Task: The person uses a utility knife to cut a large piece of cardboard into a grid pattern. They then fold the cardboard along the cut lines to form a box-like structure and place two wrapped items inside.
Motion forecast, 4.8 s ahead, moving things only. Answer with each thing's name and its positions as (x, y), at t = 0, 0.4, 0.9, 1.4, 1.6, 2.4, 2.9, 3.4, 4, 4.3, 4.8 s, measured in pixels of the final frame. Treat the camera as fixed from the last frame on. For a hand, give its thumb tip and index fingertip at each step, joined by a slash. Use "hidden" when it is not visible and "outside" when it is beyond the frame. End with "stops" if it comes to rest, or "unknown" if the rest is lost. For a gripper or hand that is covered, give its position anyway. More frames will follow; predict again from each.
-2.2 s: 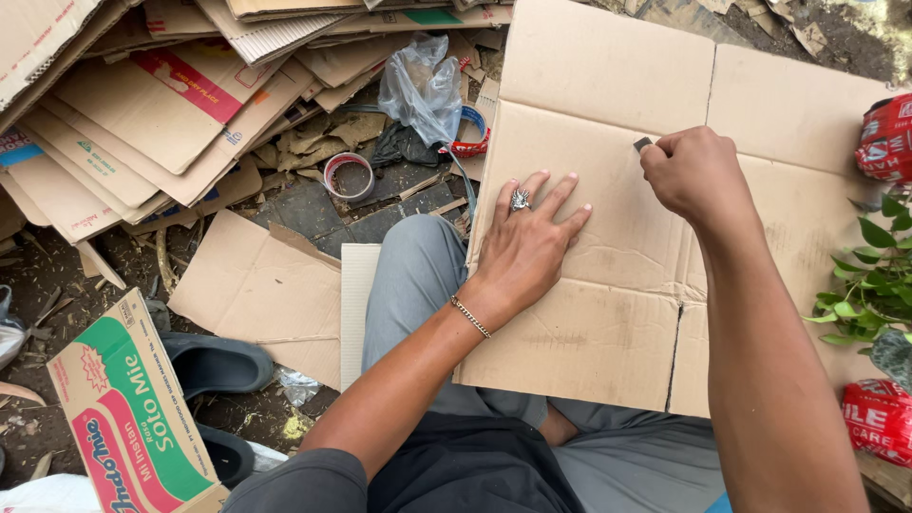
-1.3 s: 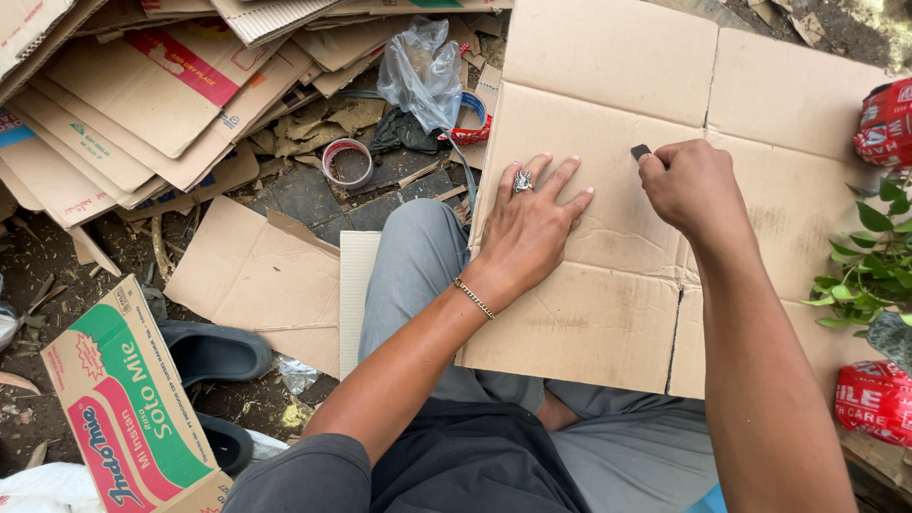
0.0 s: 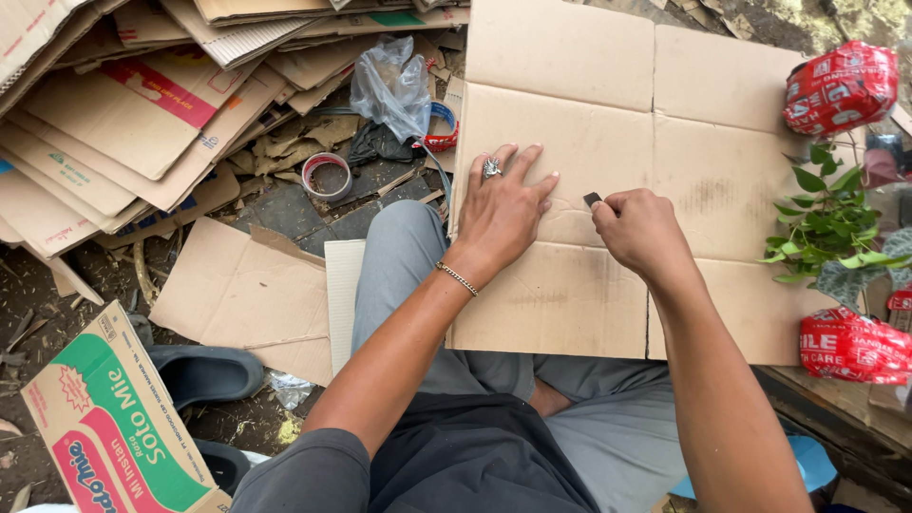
large creased brown cardboard sheet: (638, 182) (643, 180) (648, 183) (649, 187) (659, 187) (679, 184) (670, 167) (667, 161) (660, 153) (661, 148) (662, 144)
dark utility knife blade: (593, 201) (595, 210) (595, 233) (594, 248) (597, 268) (645, 21) (622, 1) outside outside (622, 3) (621, 8)
left hand: (545, 206)/(555, 181) (546, 203)/(557, 178) (546, 202)/(558, 179) (546, 203)/(557, 179) (549, 198)/(561, 172) (561, 183)/(569, 143) (562, 179)/(570, 142) (560, 176)/(569, 139) stops
right hand: (597, 208)/(606, 227) (597, 216)/(607, 235) (599, 239)/(607, 255) (600, 254)/(611, 270) (608, 274)/(618, 291) (647, 26)/(648, 48) (626, 2)/(629, 19) (624, 0)/(626, 15) (629, 2)/(628, 20) (632, 5)/(634, 20) (627, 1)/(631, 10)

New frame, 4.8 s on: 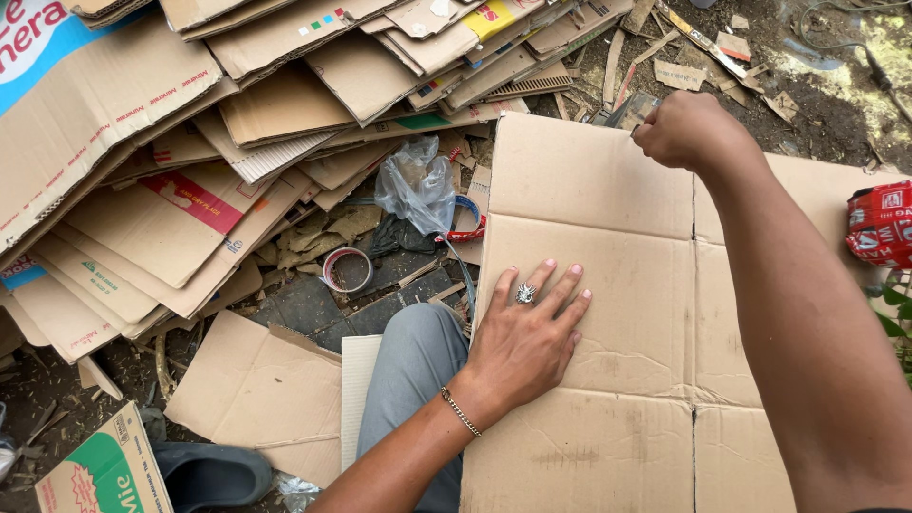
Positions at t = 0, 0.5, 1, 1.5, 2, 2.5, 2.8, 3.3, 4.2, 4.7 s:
dark utility knife blade: (637, 142) (635, 147) (637, 160) (634, 174) (632, 189) (631, 212) (631, 226) (629, 234) (643, 139) (638, 132)
right hand: (643, 136)/(648, 140) (640, 154)/(646, 161) (646, 164)/(649, 177) (641, 181)/(645, 195) (638, 197)/(645, 212) (638, 220)/(646, 233) (636, 234)/(644, 247) (635, 243)/(641, 254) (645, 148)/(649, 160) (648, 135)/(649, 152)

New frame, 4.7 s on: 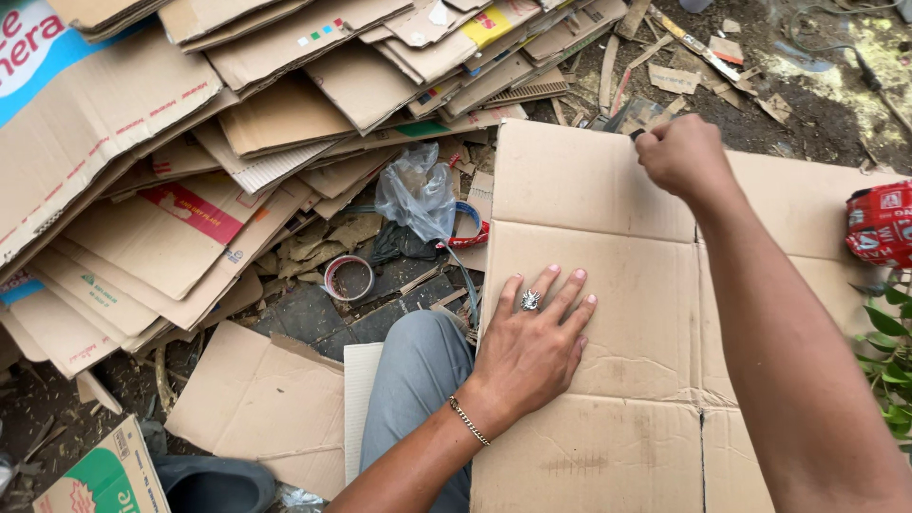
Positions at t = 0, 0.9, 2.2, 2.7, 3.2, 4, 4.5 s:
large creased brown cardboard sheet: (693, 328) (689, 326) (680, 324) (682, 326) (679, 329) (691, 344) (701, 355)
dark utility knife blade: (637, 137) (648, 151) (637, 150) (635, 173) (634, 208) (629, 272) (624, 354)
right hand: (647, 141)/(648, 157) (653, 154)/(658, 179) (644, 155)/(655, 161) (643, 178)/(654, 192) (642, 214)/(653, 226) (635, 280)/(642, 290) (630, 364)/(633, 371)

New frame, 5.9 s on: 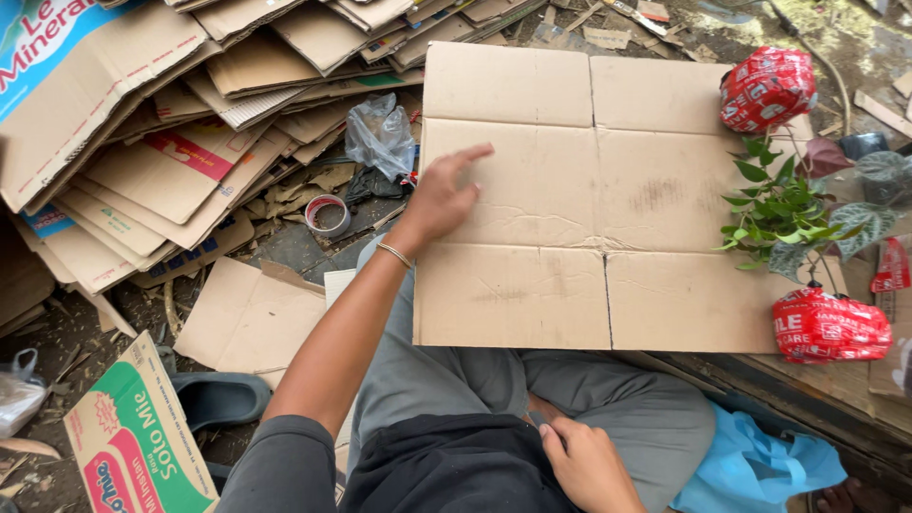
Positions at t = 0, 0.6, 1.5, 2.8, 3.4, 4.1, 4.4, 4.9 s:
large creased brown cardboard sheet: (598, 197) (619, 204) (633, 191) (628, 200) (635, 193) (629, 189) (628, 178) (627, 173)
dark utility knife blade: (539, 420) (628, 156) (591, 73) (596, 64) (594, 57) (501, 35) (495, 30) (492, 27)
left hand: (478, 187)/(491, 150) (448, 178)/(448, 148) (437, 169)/(443, 120) (441, 196)/(437, 148) (454, 101)/(453, 106) (449, 31)/(463, 57) (450, 26)/(452, 54) (442, 35)/(450, 48)
right hand: (543, 428)/(550, 441) (642, 152)/(616, 166) (608, 72)/(592, 57) (609, 56)/(590, 62) (603, 53)/(586, 71) (500, 40)/(505, 61) (491, 32)/(496, 51) (487, 33)/(494, 51)

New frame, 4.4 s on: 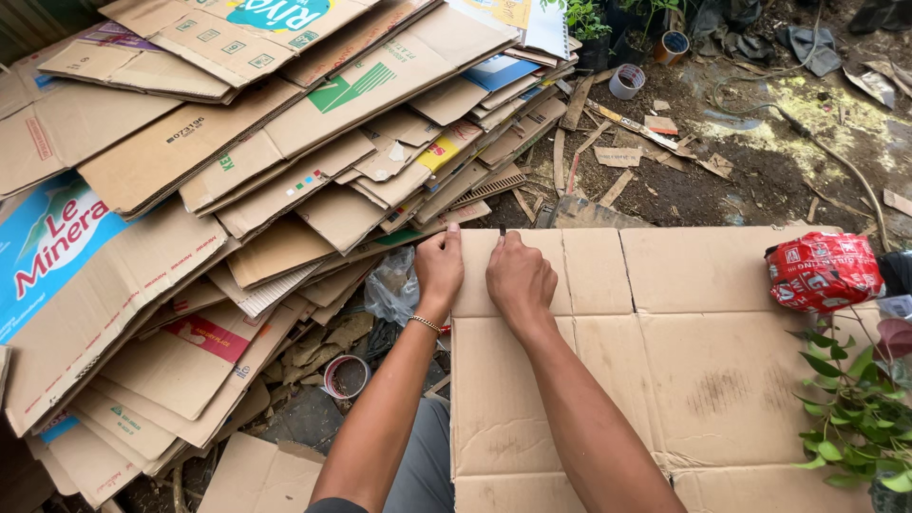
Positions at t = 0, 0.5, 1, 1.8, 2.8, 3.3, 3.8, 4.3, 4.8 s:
large creased brown cardboard sheet: (663, 382) (662, 377) (662, 378) (651, 378) (633, 359) (636, 363) (635, 366) (637, 372) (640, 375)
dark utility knife blade: (503, 234) (499, 230) (499, 231) hidden (497, 231) (501, 249) (499, 269) (501, 293) (504, 311)
right hand: (499, 238)/(505, 250) (495, 238)/(503, 250) (497, 238)/(504, 251) (499, 228)/(510, 235) (503, 237)/(517, 246) (506, 253)/(521, 262) (503, 274)/(520, 286) (505, 296)/(526, 312) (507, 313)/(528, 331)

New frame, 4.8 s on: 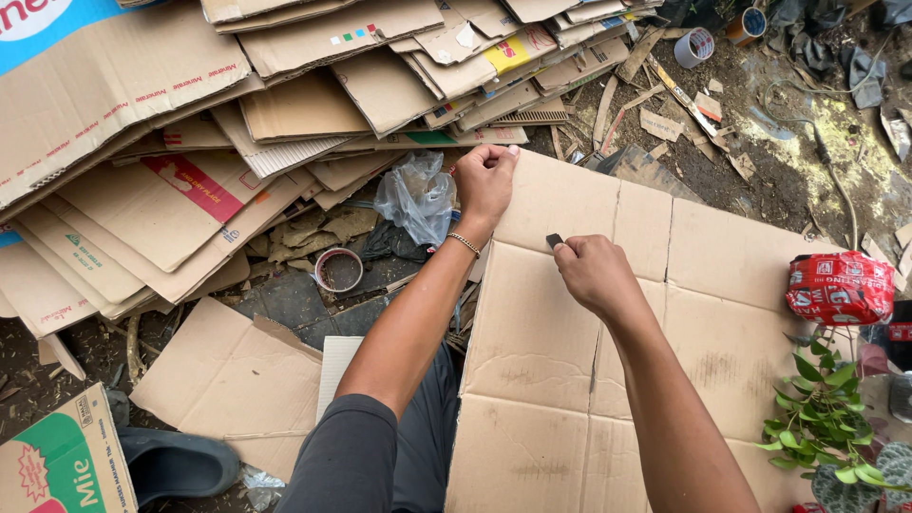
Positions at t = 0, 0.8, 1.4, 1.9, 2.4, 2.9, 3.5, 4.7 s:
large creased brown cardboard sheet: (658, 342) (655, 345) (649, 348) (644, 348) (643, 353) (642, 353) (633, 353) (642, 362)
dark utility knife blade: (554, 242) (549, 258) (543, 255) (541, 260) (538, 281) (534, 303) (524, 334) (518, 396)
left hand: (513, 147)/(511, 159) (513, 147)/(511, 159) (512, 218)/(496, 245) (504, 217)/(486, 249) stops
right hand: (560, 245)/(570, 269) (556, 265)/(567, 290) (551, 254)/(566, 271) (551, 268)/(561, 284) (545, 290)/(558, 308) (541, 309)/(555, 332) (530, 340)/(548, 366) (522, 402)/(534, 424)

